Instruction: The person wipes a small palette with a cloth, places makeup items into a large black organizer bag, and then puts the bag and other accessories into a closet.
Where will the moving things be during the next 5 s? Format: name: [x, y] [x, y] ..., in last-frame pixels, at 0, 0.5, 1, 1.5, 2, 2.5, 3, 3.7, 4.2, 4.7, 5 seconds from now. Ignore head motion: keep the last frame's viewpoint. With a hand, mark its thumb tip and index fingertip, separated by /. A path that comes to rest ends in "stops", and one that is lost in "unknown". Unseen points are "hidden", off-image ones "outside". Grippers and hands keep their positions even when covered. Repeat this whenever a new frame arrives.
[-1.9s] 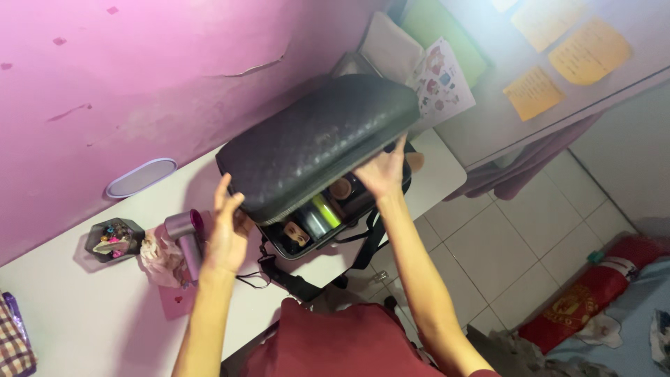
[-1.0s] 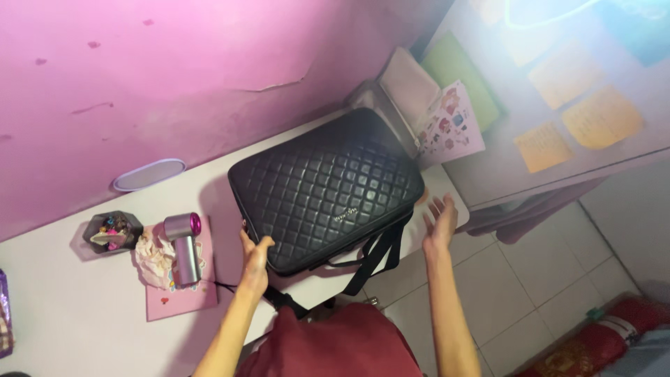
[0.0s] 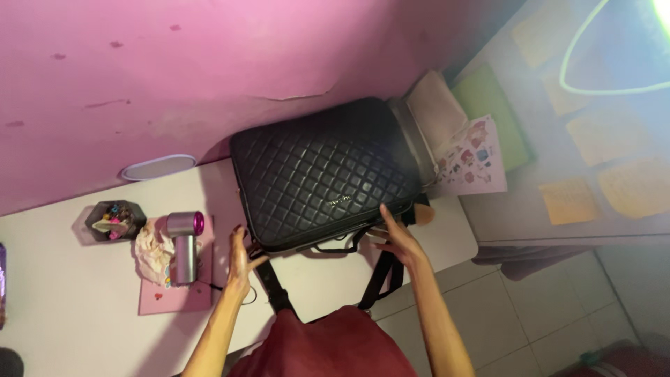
silver and pink handheld fan: [185, 243] [185, 243] [185, 243] [185, 243] [191, 235] [204, 238] [363, 146] [368, 134] stops
crumpled white tissue: [154, 253] [154, 253] [154, 253] [154, 253] [154, 253] [155, 261] [143, 269] [173, 273] [164, 294] hidden hidden
pink cartoon notebook: [175, 283] [175, 283] [175, 283] [175, 283] [175, 283] [175, 283] [175, 283] [175, 283] [197, 268] [219, 255] [236, 269]
hexagonal holder with hair clips: [115, 221] [115, 221] [115, 221] [115, 221] [115, 221] [115, 221] [115, 221] [115, 221] [115, 221] [132, 257] [143, 243]
left hand: [248, 232]/[241, 227] [289, 281]/[297, 278] [201, 183]/[217, 178] [220, 162]/[228, 170] [166, 248]/[169, 218] [163, 252]/[173, 236] [174, 266]/[144, 252] [192, 267]/[178, 273] [182, 271]/[182, 269] [165, 270]/[118, 263] [173, 252]/[129, 234]
right hand: [383, 208]/[385, 211] [386, 235]/[374, 235] [426, 107]/[395, 104] [327, 142]/[336, 138] [182, 267]/[208, 220] [213, 266]/[236, 223] [357, 169]/[377, 145] [253, 270]/[250, 243] [226, 265]/[237, 272] [266, 260]/[273, 257] [282, 275]/[289, 272]

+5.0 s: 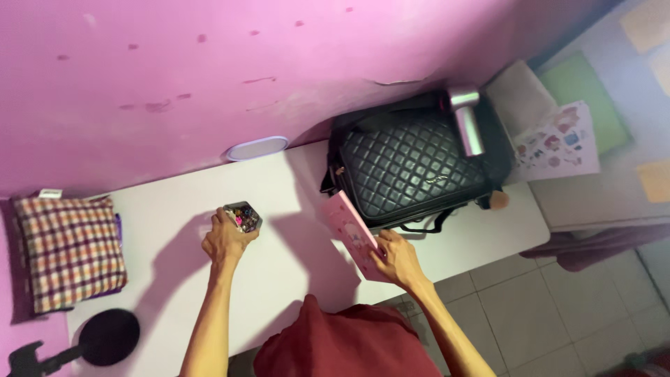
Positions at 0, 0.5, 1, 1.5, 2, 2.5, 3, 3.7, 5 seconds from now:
crumpled white tissue: hidden hidden hidden hidden [393, 175] [373, 183] [355, 191] hidden hidden
pink cartoon notebook: [356, 237] [376, 263] [446, 284] [553, 297] [531, 254] [509, 275] [559, 302] [643, 304] outside
hexagonal holder with hair clips: [242, 219] [420, 208] [519, 219] [524, 198] [531, 199] [531, 199] [531, 199] [531, 199] hidden
lavender oval mirror: [258, 149] [258, 149] [258, 149] [258, 149] [258, 149] [269, 157] [361, 163] hidden hidden
pink towel: [586, 248] [586, 248] [586, 248] [586, 248] [586, 248] [586, 248] [586, 248] [586, 248] [589, 202]
left hand: [261, 231]/[221, 213] [403, 241]/[398, 175] [487, 234]/[516, 210] [507, 205]/[527, 189] [374, 167]/[384, 161] [254, 164]/[253, 153] [352, 174]/[342, 163] [504, 124]/[487, 110] [654, 173]/[654, 151]
right hand: [373, 251]/[378, 249] [385, 263]/[388, 253] [435, 285]/[434, 284] [539, 318]/[538, 319] [527, 274]/[520, 277] [509, 295]/[505, 291] [549, 319]/[543, 315] [619, 321]/[608, 316] outside

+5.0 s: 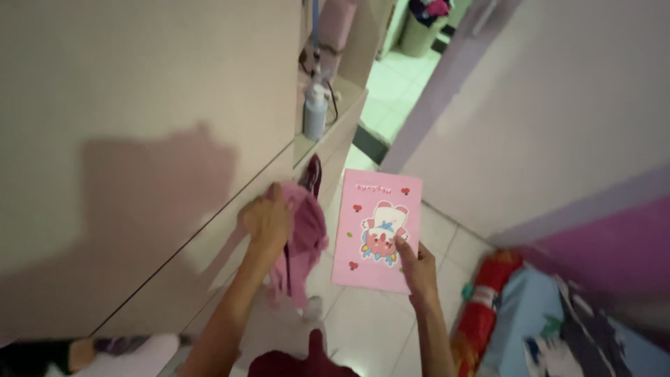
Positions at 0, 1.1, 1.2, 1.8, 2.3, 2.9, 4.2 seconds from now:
pink cartoon notebook: [377, 230] [397, 167] [394, 176] [323, 257] [258, 296] hidden hidden
light wood wardrobe door: [178, 136] [188, 260] [196, 351] outside outside outside outside
pink towel: [298, 239] [378, 275] [415, 284] outside hidden hidden [427, 355]
left hand: [289, 200]/[275, 181] [387, 248]/[374, 229] [415, 270]/[400, 254] [390, 340]/[375, 356] [298, 284]/[276, 297] [207, 276]/[206, 282] outside
right hand: [399, 238]/[395, 239] [422, 160]/[409, 158] [417, 165]/[408, 166] [334, 243]/[322, 239] [244, 289]/[241, 278] [253, 280]/[247, 282] [318, 175]/[319, 182]

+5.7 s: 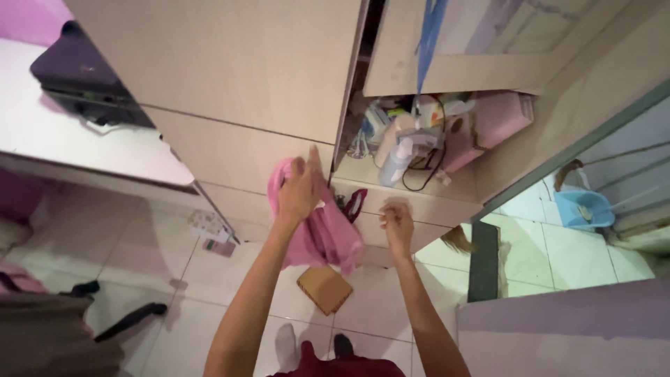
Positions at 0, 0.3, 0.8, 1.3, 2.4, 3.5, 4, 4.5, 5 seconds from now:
crumpled white tissue: [318, 204] [317, 212] [316, 220] [312, 217] [368, 199] [367, 180] [365, 184] stops
light wood wardrobe door: [241, 94] [233, 89] [234, 63] stops
pink towel: [312, 225] [307, 226] [295, 217] stops
light blue pump bottle: [398, 162] [396, 159] [347, 170] [303, 176] [363, 162] [358, 153] [357, 157] stops
mirrored cabinet door: [482, 42] [482, 42] [482, 42] [480, 43] [631, 111] stops
tall pale pink spray bottle: [392, 138] [392, 138] [392, 138] [392, 138] [392, 138] [391, 133] [528, 61] [549, 30] [547, 29]
left hand: [312, 188]/[310, 147] [310, 195]/[307, 159] [324, 206]/[320, 173] [323, 197]/[304, 181] [376, 183]/[356, 168] [373, 172]/[347, 160] [368, 174]/[349, 160] stops
right hand: [387, 203]/[386, 201] [380, 171]/[404, 152] [336, 183]/[354, 164] [426, 75]/[395, 76] [514, 254]/[505, 254] [375, 145]/[405, 117] [502, 64]/[567, 39] [521, 34]/[585, 14] [511, 67]/[536, 63]

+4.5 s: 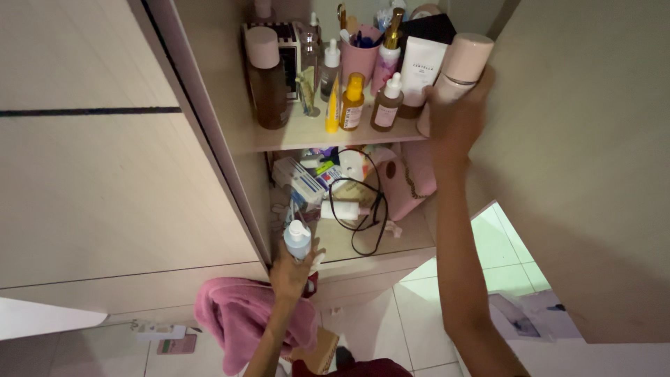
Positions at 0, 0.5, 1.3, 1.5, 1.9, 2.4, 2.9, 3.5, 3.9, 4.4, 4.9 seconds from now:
slim white bottle with pink cap: [343, 210] [343, 210] [343, 210] [343, 210] [342, 211] [328, 164] [301, 105] stops
small white and blue box: [306, 184] [306, 184] [306, 184] [306, 184] [306, 184] [306, 184] [306, 184] [306, 184] [306, 184] [306, 192] [297, 170]
right hand: [427, 87]/[483, 60] [427, 113]/[451, 105] [432, 112]/[438, 118] [412, 146]/[420, 142] [358, 223]/[361, 211] [340, 159]/[341, 147] [299, 95]/[316, 86] [324, 185]/[324, 183] [334, 201]/[322, 177] [297, 184]/[311, 185] [322, 178]/[317, 176]

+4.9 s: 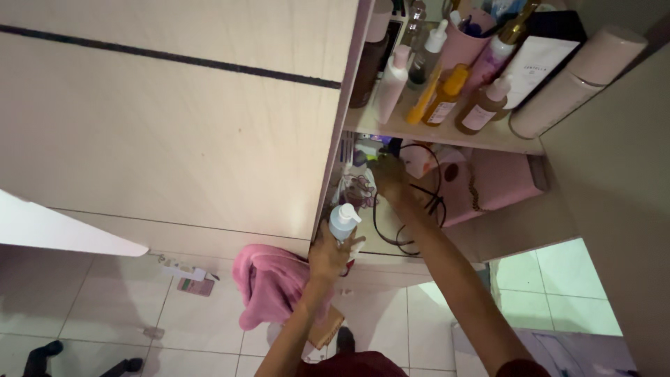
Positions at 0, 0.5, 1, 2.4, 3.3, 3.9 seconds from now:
crumpled white tissue: [356, 247] [357, 248] [358, 250] [351, 266] [372, 294] [403, 303]
purple spray can: [377, 140] hidden hidden [398, 185] [368, 245] [417, 251]
white charger with black cable: [417, 197] [400, 199] [412, 198] [429, 213] stops
left hand: [351, 237]/[329, 224] [351, 236]/[327, 221] [352, 238]/[328, 224] [365, 260]/[342, 225] [380, 265]/[357, 225] [425, 280]/[415, 239]
right hand: [373, 166]/[369, 163] [376, 168]/[377, 147] [348, 161]/[366, 136] [395, 184]/[415, 166] [365, 191]/[370, 179] [434, 240]/[437, 213]

